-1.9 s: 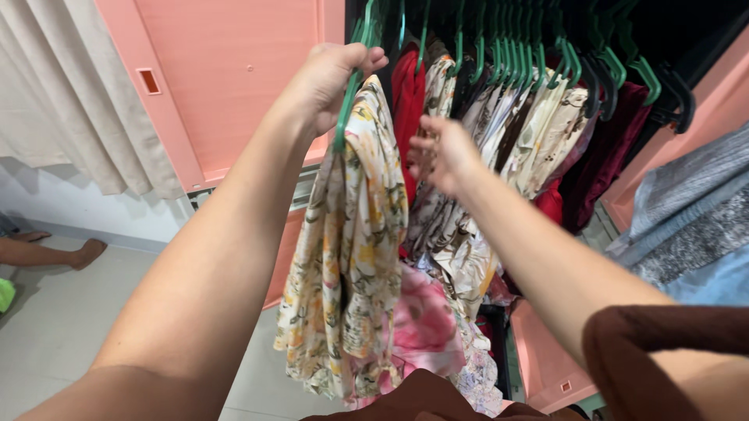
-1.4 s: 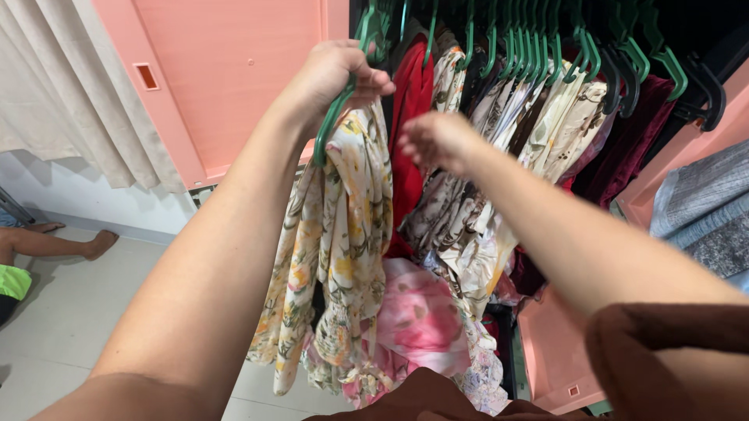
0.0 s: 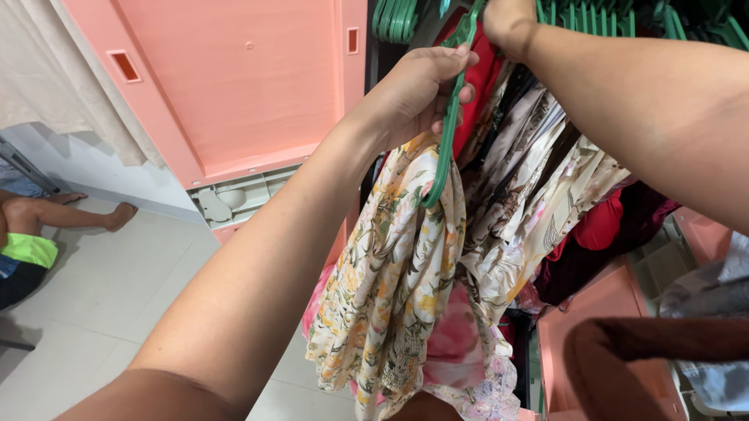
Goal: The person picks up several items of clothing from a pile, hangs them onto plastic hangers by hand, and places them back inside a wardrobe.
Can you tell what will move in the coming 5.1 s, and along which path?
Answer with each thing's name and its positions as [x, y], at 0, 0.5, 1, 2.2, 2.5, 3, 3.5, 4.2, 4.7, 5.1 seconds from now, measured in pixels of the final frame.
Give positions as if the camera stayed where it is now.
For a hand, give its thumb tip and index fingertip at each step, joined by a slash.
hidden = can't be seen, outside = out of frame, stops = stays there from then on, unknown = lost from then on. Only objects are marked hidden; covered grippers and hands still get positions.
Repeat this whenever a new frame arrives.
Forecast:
yellow floral dress: [392, 275] [432, 277] [448, 250] [461, 228] [460, 182] [434, 161] [417, 177] [431, 152] [417, 147] [394, 164]
green plastic hanger: [453, 99] [535, 78] [579, 4] outside outside outside outside [453, 18] stops
left hand: [463, 47]/[478, 63] [505, 29]/[513, 48] outside outside outside/[493, 2] [482, 14]/[469, 21] [470, 107]/[437, 91] [456, 171]/[395, 132] [436, 192]/[383, 157] [399, 199]/[373, 191]
right hand: [494, 0]/[495, 16] [554, 24]/outside [594, 18]/outside [542, 4]/[529, 22] outside outside outside [469, 124]/[465, 124] [438, 178]/[437, 176] [427, 189]/[444, 161]

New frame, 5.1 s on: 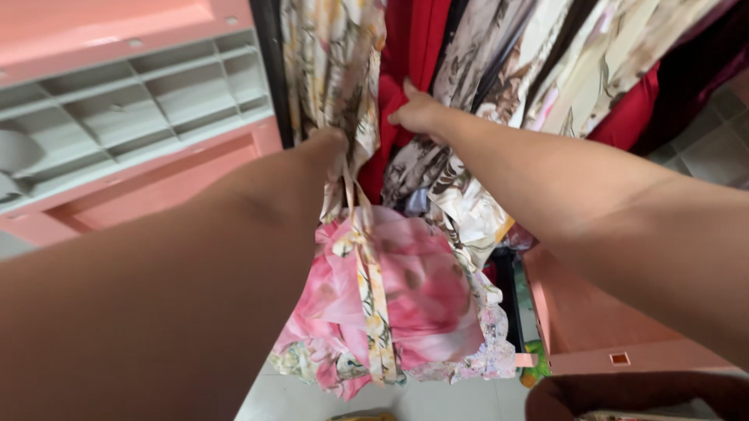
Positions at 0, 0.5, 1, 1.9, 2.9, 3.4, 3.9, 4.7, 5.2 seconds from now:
yellow floral dress: [334, 76] [351, 99] [350, 67] [379, 115] stops
green plastic hanger: hidden hidden hidden hidden outside outside outside [440, 1] [514, 150]
left hand: [350, 138]/[313, 130] [351, 167]/[343, 166] [365, 175]/[361, 175] [315, 4]/outside outside outside [292, 8]/outside [505, 146]/[374, 80] [522, 273]/[460, 213]
right hand: [388, 118]/[408, 76] [404, 163]/[415, 110] [408, 190]/[408, 166] outside outside outside outside [442, 229]/[418, 216] [528, 280]/[501, 220]

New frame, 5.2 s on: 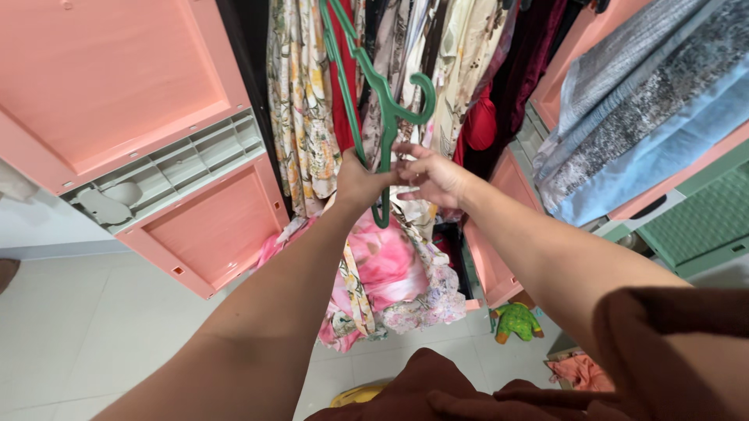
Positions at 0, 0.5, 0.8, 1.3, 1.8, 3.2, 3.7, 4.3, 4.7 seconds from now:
green plastic hanger: [377, 105] [418, 146] [428, 173] [422, 193] [412, 200] [425, 225] [437, 239] [454, 253] [438, 244]
left hand: [402, 175]/[365, 153] [425, 217]/[401, 187] [383, 229]/[363, 226] [362, 245]/[348, 238] [360, 251]/[360, 251] [359, 181]/[350, 189] [357, 251]/[354, 239] [371, 256]/[372, 242] [396, 208]/[401, 215]
right hand: [405, 177]/[390, 152] [427, 146]/[418, 142] [436, 166]/[427, 164] [430, 187]/[422, 185] [419, 197]/[413, 194] [423, 211]/[419, 210] [434, 225]/[432, 223] [450, 235]/[447, 234] [424, 228]/[422, 229]

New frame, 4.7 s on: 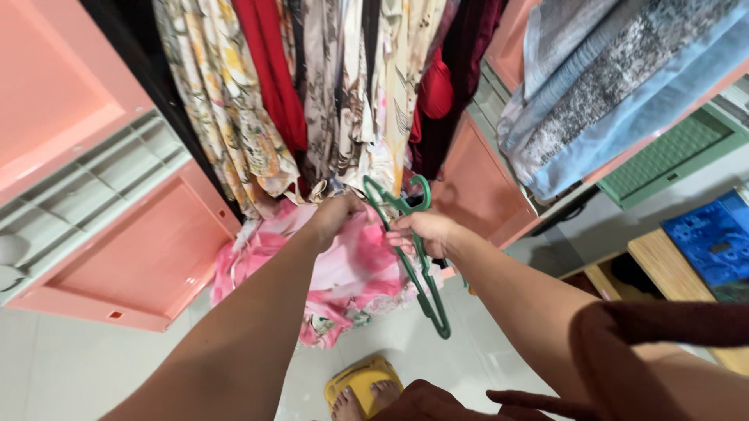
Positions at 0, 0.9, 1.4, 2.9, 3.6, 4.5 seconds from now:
green plastic hanger: [411, 240] [380, 188] [395, 176] [397, 226] [402, 189] [433, 235]
pink floral dress: [339, 257] [321, 242] [333, 244] [333, 229] [334, 280] [330, 238]
left hand: [358, 206]/[365, 213] [279, 256]/[287, 265] [259, 206]/[334, 201] [268, 177]/[297, 144] [384, 244]/[385, 222] [273, 108]/[322, 79]
right hand: [393, 224]/[391, 225] [380, 143]/[374, 140] [372, 129]/[369, 128] [367, 262]/[370, 211] [386, 175]/[382, 167] [422, 219]/[416, 212]

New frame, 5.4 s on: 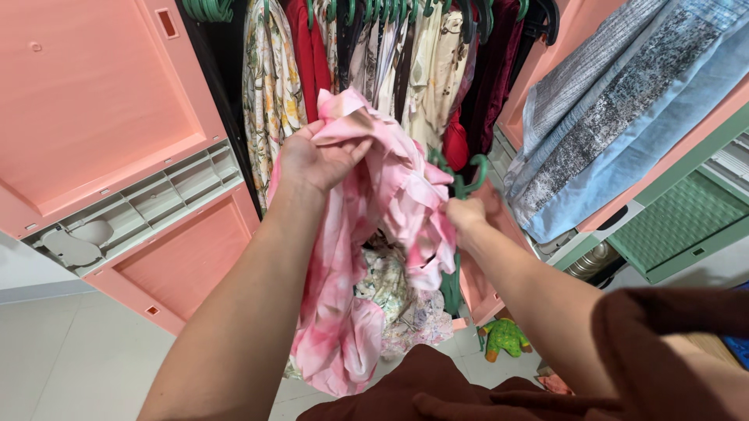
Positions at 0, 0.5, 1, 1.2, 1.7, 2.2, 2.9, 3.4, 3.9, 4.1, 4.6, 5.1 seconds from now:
green plastic hanger: [454, 210] [456, 194] [452, 180] [454, 184] [458, 192] [451, 197] [462, 207] [432, 206] [424, 210] [417, 209] [401, 208] [395, 213]
pink floral dress: [349, 222] [349, 237] [351, 254] [352, 254] [368, 264] [363, 267] [367, 270] [359, 272] [373, 276] [374, 282] [379, 296] [378, 292]
left hand: [322, 121]/[350, 106] [324, 174]/[335, 163] [344, 242]/[347, 245] [331, 202]/[333, 206] [379, 218]/[377, 224] [415, 214]/[406, 190] [378, 193]/[393, 199] [369, 170]/[386, 169] [382, 172]/[411, 181] [393, 183]/[412, 189] [380, 161]/[401, 176] [382, 152]/[400, 166]
right hand: [439, 206]/[439, 207] [465, 169]/[452, 172] [476, 148]/[439, 151] [482, 149]/[458, 155] [474, 157]/[465, 163] [465, 160]/[456, 160] [456, 179]/[450, 178] [434, 168]/[426, 177] [410, 173]/[408, 184] [405, 170]/[409, 183] [399, 191]/[394, 185] [403, 213]/[393, 209]

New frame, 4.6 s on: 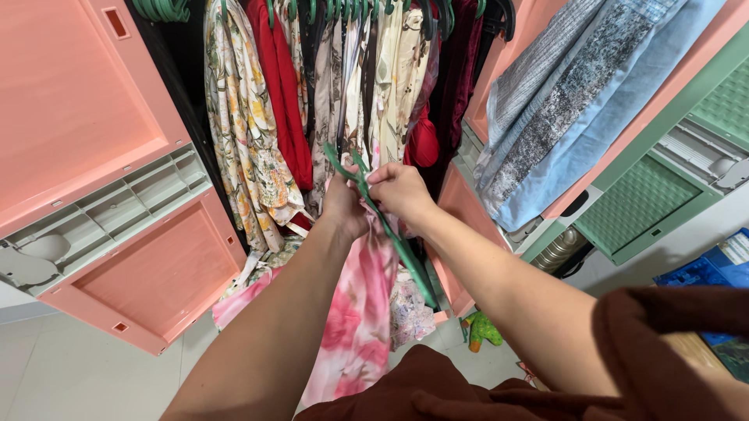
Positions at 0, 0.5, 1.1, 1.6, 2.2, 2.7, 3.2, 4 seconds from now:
green plastic hanger: [374, 208] [369, 213] [378, 210] [353, 214] [331, 214] [281, 179] [270, 117] [330, 119]
pink floral dress: [357, 298] [356, 295] [354, 291] [347, 297] [355, 276] [346, 230] [328, 242] [332, 277]
left hand: [351, 162]/[373, 176] [353, 153]/[371, 166] [351, 176]/[357, 190] [359, 192]/[361, 201] [334, 196]/[323, 193] [276, 175]/[264, 160] [258, 118]/[254, 96] [322, 86]/[325, 85]
right hand: [372, 191]/[366, 186] [377, 213]/[366, 210] [390, 194]/[374, 194] [382, 183]/[373, 181] [407, 151]/[389, 147] [507, 133]/[483, 109] [475, 227]/[454, 233] [348, 124]/[330, 149]

